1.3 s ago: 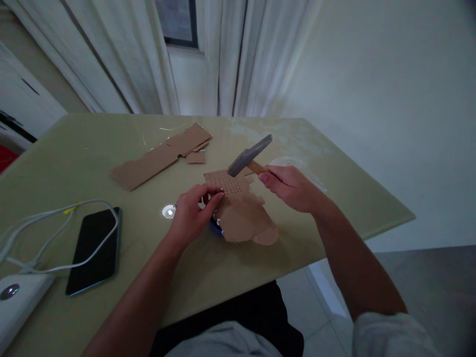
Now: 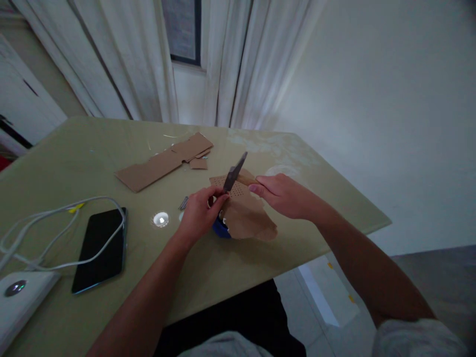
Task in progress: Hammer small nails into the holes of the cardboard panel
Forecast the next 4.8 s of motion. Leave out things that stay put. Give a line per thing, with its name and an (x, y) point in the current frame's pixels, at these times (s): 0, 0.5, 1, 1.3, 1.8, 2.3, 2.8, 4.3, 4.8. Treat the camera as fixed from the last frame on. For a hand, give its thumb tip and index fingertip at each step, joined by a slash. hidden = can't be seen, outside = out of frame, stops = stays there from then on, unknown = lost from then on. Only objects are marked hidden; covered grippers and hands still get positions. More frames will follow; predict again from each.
hammer with wooden handle: (246, 179) (248, 176) (248, 174) (248, 175) (243, 184) (244, 185) (247, 181) (260, 163) (310, 154)
small metal nail: (228, 194) (228, 194) (228, 194) (227, 194) (227, 196) (227, 198) (228, 196) hidden (222, 206)
left hand: (227, 195)/(227, 196) (228, 195)/(228, 196) (227, 196)/(227, 196) (227, 196)/(227, 196) (227, 197)/(227, 197) (228, 199)/(228, 198) (230, 201)/(229, 198) (232, 203)/(227, 187) (210, 184)/(209, 188)
right hand: (249, 185)/(263, 197) (249, 182)/(262, 195) (248, 181)/(261, 195) (248, 181)/(261, 195) (246, 186)/(260, 199) (248, 190)/(260, 201) (249, 189)/(260, 201) (258, 167)/(267, 183) (307, 155)/(293, 170)

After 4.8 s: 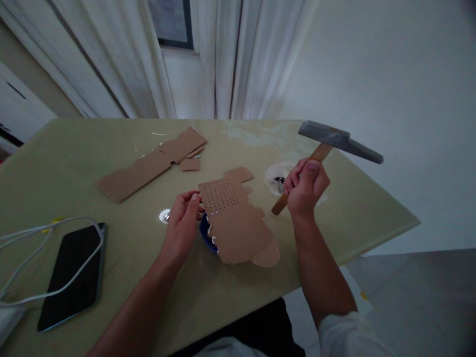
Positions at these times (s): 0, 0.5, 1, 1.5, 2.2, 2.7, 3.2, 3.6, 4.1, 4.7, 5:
perforated cardboard panel: (234, 220) (228, 221) (228, 231) (227, 227) (232, 209) (231, 219) stops
small metal nail: (217, 211) (211, 212) (213, 220) (210, 218) (213, 208) (215, 212) (215, 211) (215, 211) (215, 211) hidden hidden
left hand: (197, 193)/(199, 195) (206, 198)/(204, 207) (208, 197)/(206, 212) (202, 200)/(201, 209) (205, 197)/(205, 203) (200, 193)/(203, 208) (174, 209)/(167, 217) (174, 212)/(172, 216) (172, 205)/(173, 210) (215, 205)/(213, 195) (216, 204)/(216, 202)
right hand: (316, 155)/(298, 172) (313, 158)/(295, 173) (312, 158)/(297, 174) (310, 159)/(295, 174) stops

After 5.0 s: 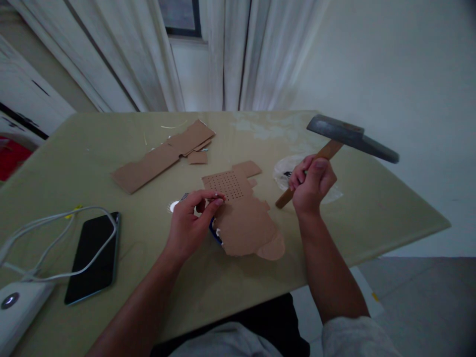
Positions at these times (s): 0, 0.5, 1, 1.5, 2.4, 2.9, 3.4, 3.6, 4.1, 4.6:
hammer with wooden handle: (329, 150) (329, 150) (328, 150) (328, 150) (324, 151) (265, 171) (253, 178) (249, 183) (251, 176) (248, 183)
right hand: (323, 156)/(304, 170) (324, 155)/(304, 170) (323, 156)/(304, 170) (324, 156)/(304, 170) (320, 155)/(302, 171) (265, 177)/(270, 191) (252, 188)/(276, 196) (248, 190)/(274, 198) (247, 186)/(273, 196) (251, 185)/(273, 197)

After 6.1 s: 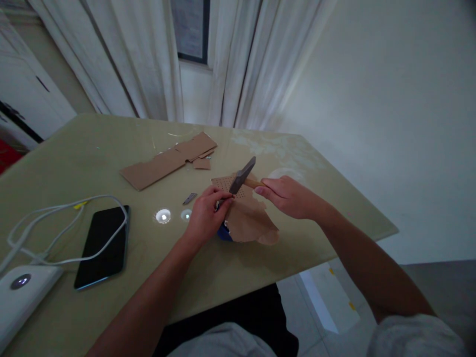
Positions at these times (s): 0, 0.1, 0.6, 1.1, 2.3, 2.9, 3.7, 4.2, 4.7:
hammer with wooden handle: (253, 183) (256, 181) (255, 182) (251, 188) (269, 162) (305, 159) (313, 160) stops
left hand: (230, 198)/(235, 198) (230, 198)/(234, 198) (231, 198)/(234, 199) (231, 202)/(233, 199) (229, 194)/(221, 184) (195, 201)/(188, 197) (191, 199)/(189, 202) stops
right hand: (255, 187)/(269, 199) (256, 186)/(270, 198) (254, 186)/(268, 198) (254, 191)/(268, 202) (267, 165)/(274, 182) (302, 161)/(292, 175) (311, 162)/(298, 176) stops

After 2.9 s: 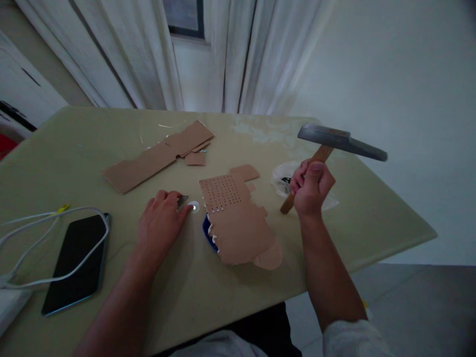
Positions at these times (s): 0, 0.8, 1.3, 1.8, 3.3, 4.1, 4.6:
hammer with wooden handle: (322, 155) (333, 156) (335, 156) (336, 156) (332, 157) (337, 156) (337, 155)
small metal nail: hidden hidden hidden hidden (219, 181) (224, 199) (224, 199)
left hand: (187, 204)/(180, 198) (182, 202)/(181, 204) (180, 200)/(179, 203) (181, 199)/(181, 201) (220, 187)/(218, 188) (221, 200)/(223, 200) (220, 200)/(223, 201)
right hand: (317, 158)/(302, 175) (330, 159)/(310, 175) (331, 158)/(311, 174) (333, 159)/(311, 175) (331, 162)/(309, 176) (333, 159)/(313, 175) (335, 159)/(312, 174)

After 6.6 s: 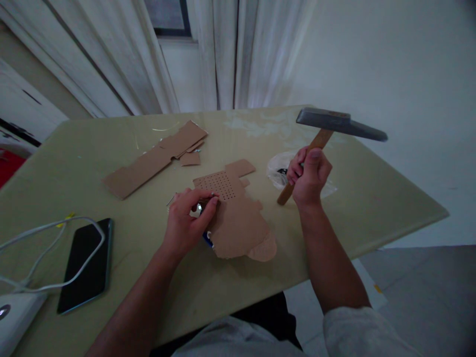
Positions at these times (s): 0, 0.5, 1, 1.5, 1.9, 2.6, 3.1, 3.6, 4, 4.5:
hammer with wooden handle: (321, 140) (321, 140) (320, 140) (306, 142) (254, 181) (242, 184) (245, 178) (247, 175) (244, 180) (244, 179)
left hand: (214, 199)/(216, 199) (214, 199)/(217, 199) (214, 199)/(217, 200) (218, 200)/(220, 199) (222, 199)/(224, 197) stops
right hand: (316, 145)/(300, 163) (314, 145)/(301, 163) (317, 144)/(300, 163) (301, 146)/(292, 167) (253, 189)/(277, 202) (245, 188)/(269, 202) stops

